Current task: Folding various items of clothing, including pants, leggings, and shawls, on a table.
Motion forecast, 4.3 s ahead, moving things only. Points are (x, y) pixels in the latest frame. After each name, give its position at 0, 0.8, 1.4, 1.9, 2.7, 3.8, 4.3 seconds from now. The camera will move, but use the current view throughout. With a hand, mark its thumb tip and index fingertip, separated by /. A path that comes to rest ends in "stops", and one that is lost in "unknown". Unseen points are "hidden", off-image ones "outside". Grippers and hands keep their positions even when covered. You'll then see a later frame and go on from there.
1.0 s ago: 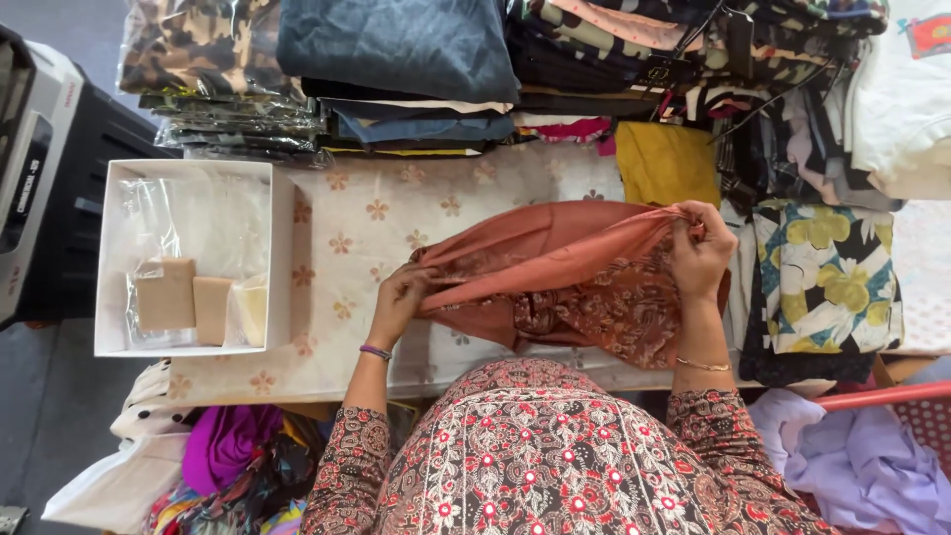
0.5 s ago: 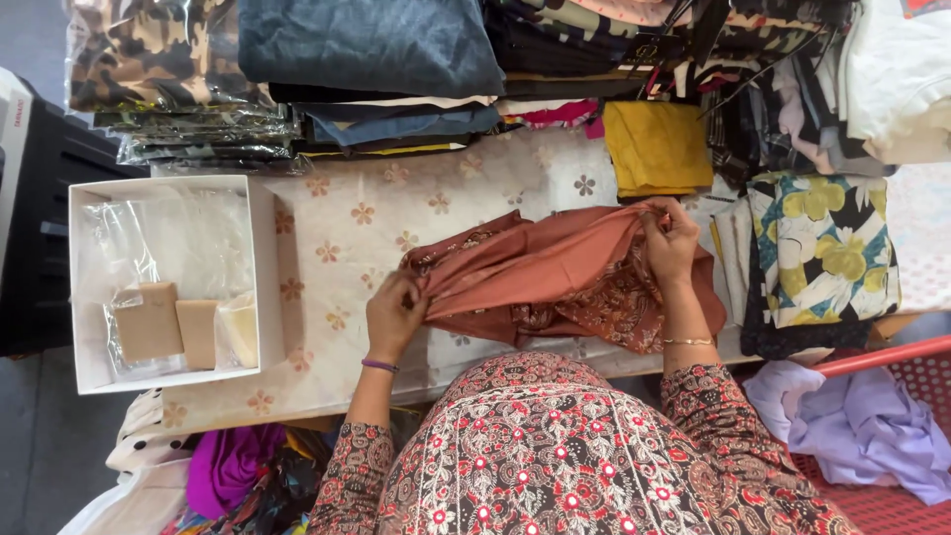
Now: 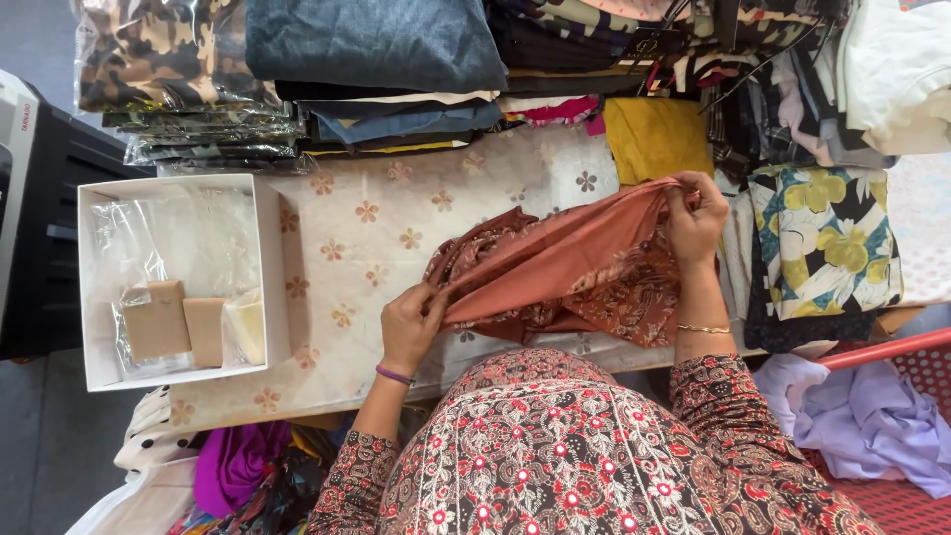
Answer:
rust-orange patterned shawl: (568, 270) (575, 260) (579, 258) (497, 325) (617, 260) (631, 281) (610, 278)
left hand: (442, 295)/(436, 294) (454, 293)/(455, 286) (444, 286)/(447, 281) (279, 365)/(270, 352) (442, 256)/(447, 256) (511, 300)/(517, 293) (482, 286)/(470, 288)
right hand: (670, 183)/(673, 180) (682, 167)/(686, 164) (696, 167)/(700, 166) (647, 243)/(643, 237) (707, 198)/(707, 191) (545, 284)/(548, 276) (569, 236)/(574, 233)

